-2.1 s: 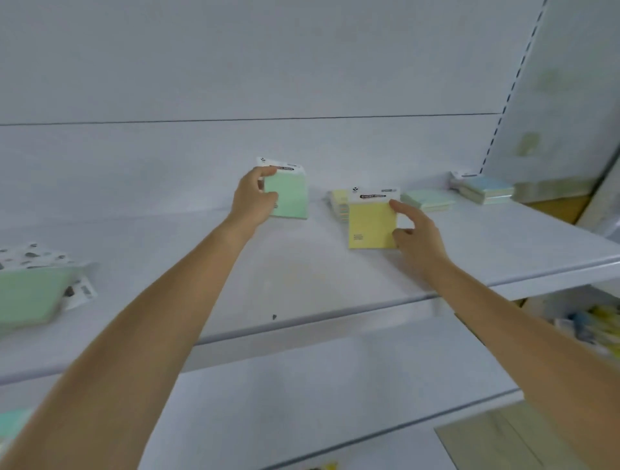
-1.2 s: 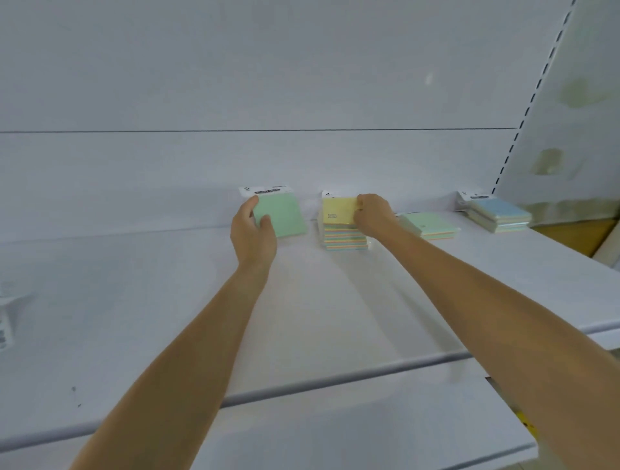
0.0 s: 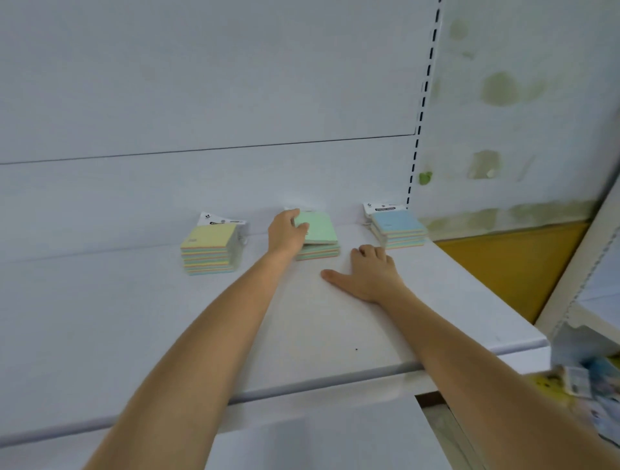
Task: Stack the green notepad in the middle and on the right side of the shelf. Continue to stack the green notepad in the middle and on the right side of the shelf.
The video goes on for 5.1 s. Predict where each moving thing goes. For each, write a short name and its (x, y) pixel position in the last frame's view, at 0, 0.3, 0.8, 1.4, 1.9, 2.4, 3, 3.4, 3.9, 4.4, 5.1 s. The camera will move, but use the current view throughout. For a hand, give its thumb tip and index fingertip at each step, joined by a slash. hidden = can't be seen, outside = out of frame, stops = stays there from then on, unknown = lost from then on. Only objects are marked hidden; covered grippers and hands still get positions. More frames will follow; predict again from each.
green notepad: hidden hidden hidden outside outside outside outside outside (166, 250) (248, 208) (287, 203)
green notepad: hidden hidden hidden outside outside outside outside (85, 323) (260, 320) (331, 229) (312, 230)
left hand: (306, 224)/(298, 212) (302, 231)/(302, 229) (206, 211)/(200, 194) outside outside outside outside outside (134, 254)/(138, 232) (223, 209)/(223, 192) (273, 202)/(267, 190)
right hand: (323, 270)/(354, 256) (325, 270)/(355, 254) (239, 272)/(251, 232) outside outside outside outside (108, 344)/(124, 297) (289, 342)/(290, 295) (353, 240)/(359, 216) (324, 227)/(337, 218)

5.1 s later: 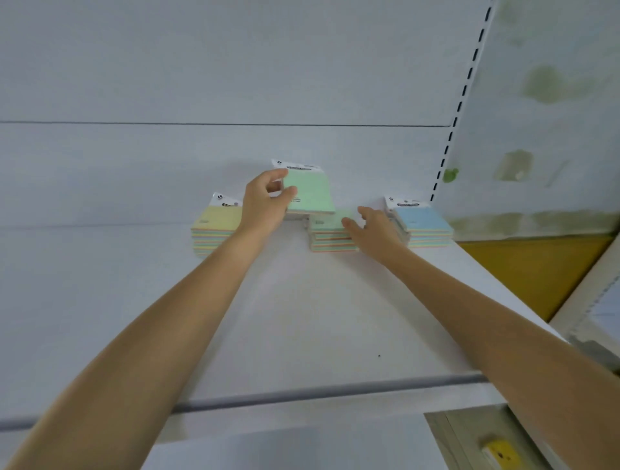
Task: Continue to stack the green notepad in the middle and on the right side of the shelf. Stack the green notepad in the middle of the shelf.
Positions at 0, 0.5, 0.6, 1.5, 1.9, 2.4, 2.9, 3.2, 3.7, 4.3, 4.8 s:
green notepad: (307, 190) (333, 211) (334, 212) (345, 207) (345, 207) (345, 207) (345, 207) (345, 207) (345, 207) (345, 207) hidden
green notepad: hidden hidden hidden hidden hidden outside outside outside outside (101, 251) (293, 201)
green notepad: outside outside outside outside outside outside outside outside outside (161, 335) (371, 262)
left hand: (294, 188)/(287, 174) (315, 212)/(314, 220) (320, 209)/(322, 220) outside outside outside outside outside outside (85, 245)/(109, 212) (280, 198)/(290, 182)
right hand: (344, 219)/(358, 211) (333, 261)/(368, 224) (334, 259)/(369, 220) outside outside outside outside outside outside (201, 373)/(228, 300) (402, 291)/(418, 241)

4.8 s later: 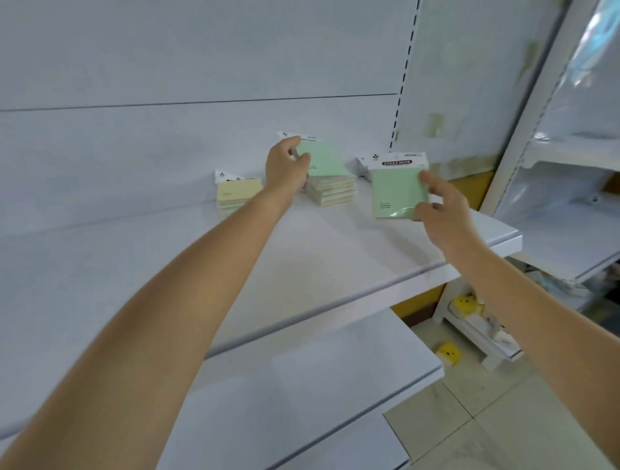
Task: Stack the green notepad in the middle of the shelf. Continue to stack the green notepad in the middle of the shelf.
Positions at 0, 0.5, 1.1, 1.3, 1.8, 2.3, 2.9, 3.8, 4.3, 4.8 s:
green notepad: (321, 158) (331, 165) (323, 168) hidden hidden hidden hidden hidden hidden hidden
green notepad: (398, 189) (393, 157) (340, 145) (327, 158) (327, 163) stops
left hand: (304, 158)/(309, 144) (318, 162)/(309, 157) (306, 189)/(292, 184) (319, 210)/(296, 230) (310, 215)/(299, 230) (255, 236)/(248, 229) outside outside outside outside
right hand: (421, 205)/(421, 170) (414, 167)/(409, 142) (365, 152)/(351, 141) (346, 159)/(343, 162) (350, 153)/(342, 135) (253, 195)/(232, 175) outside outside outside outside

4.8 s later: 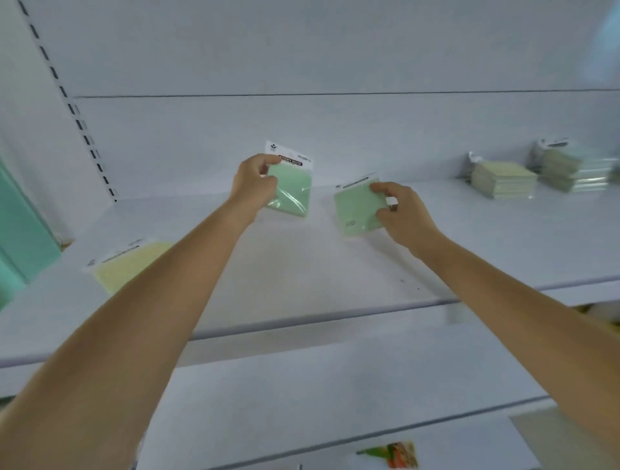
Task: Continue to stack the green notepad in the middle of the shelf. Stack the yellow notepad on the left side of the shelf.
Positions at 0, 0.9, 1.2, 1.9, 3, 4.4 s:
green notepad: (289, 184) (595, 169) (570, 127) (583, 127) (586, 145) (586, 145)
green notepad: (360, 206) outside outside (587, 151) hidden hidden
yellow notepad: (128, 266) hidden hidden hidden hidden (149, 272)
left hand: (269, 182)/(280, 160) (572, 164)/(570, 145) (551, 128)/(547, 109) (574, 123)/(562, 111) (595, 149)/(569, 137) (168, 250)/(150, 240)
right hand: (384, 209)/(373, 182) outside outside outside/(608, 151) outside (173, 249)/(177, 220)

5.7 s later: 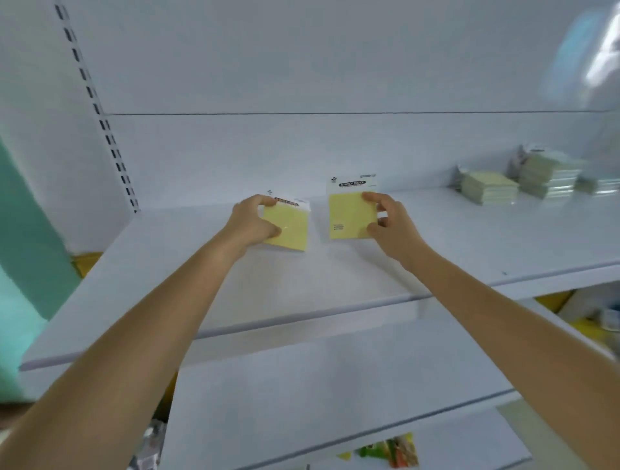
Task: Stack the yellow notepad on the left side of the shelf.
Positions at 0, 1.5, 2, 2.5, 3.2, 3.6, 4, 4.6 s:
yellow notepad: (286, 224) (486, 161) (491, 171) (498, 170) (497, 170) (498, 170) (507, 169) (505, 169)
yellow notepad: (352, 211) (494, 174) hidden hidden hidden hidden hidden hidden
left hand: (278, 231)/(276, 202) (482, 163)/(468, 147) (484, 170)/(467, 163) (500, 188)/(478, 181) (491, 201)/(480, 190) (498, 199)/(481, 187) (501, 176)/(489, 164) (501, 190)/(484, 167)
right hand: (373, 225)/(363, 195) (529, 181)/(518, 172) (520, 199)/(508, 195) (526, 184)/(523, 163) (513, 198)/(502, 188) (514, 197)/(503, 187) (522, 178)/(511, 171) (519, 185)/(511, 170)

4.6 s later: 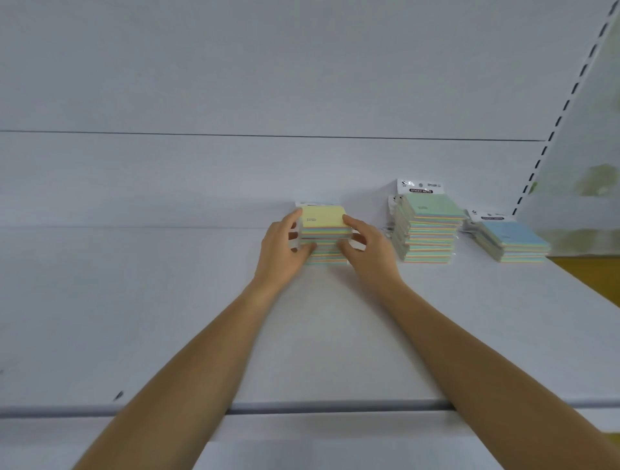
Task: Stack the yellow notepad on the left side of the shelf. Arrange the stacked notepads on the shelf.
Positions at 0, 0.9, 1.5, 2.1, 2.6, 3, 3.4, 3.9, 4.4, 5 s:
yellow notepad: (323, 216) (326, 216) (343, 215) stops
left hand: (314, 245)/(300, 211) (308, 231)/(304, 212) (349, 208)/(347, 181) (413, 223)/(406, 206) (414, 243)/(403, 222) (416, 252)/(407, 234) (419, 256)/(405, 238) (414, 248)/(403, 234) (416, 238)/(410, 233) (414, 224)/(405, 216)
right hand: (343, 240)/(344, 217) (348, 237)/(345, 221) (446, 188)/(456, 163) (458, 218)/(448, 208) (453, 238)/(444, 223) (446, 254)/(436, 237) (440, 256)/(439, 237) (448, 246)/(440, 238) (454, 235)/(442, 238) (460, 224)/(455, 216)

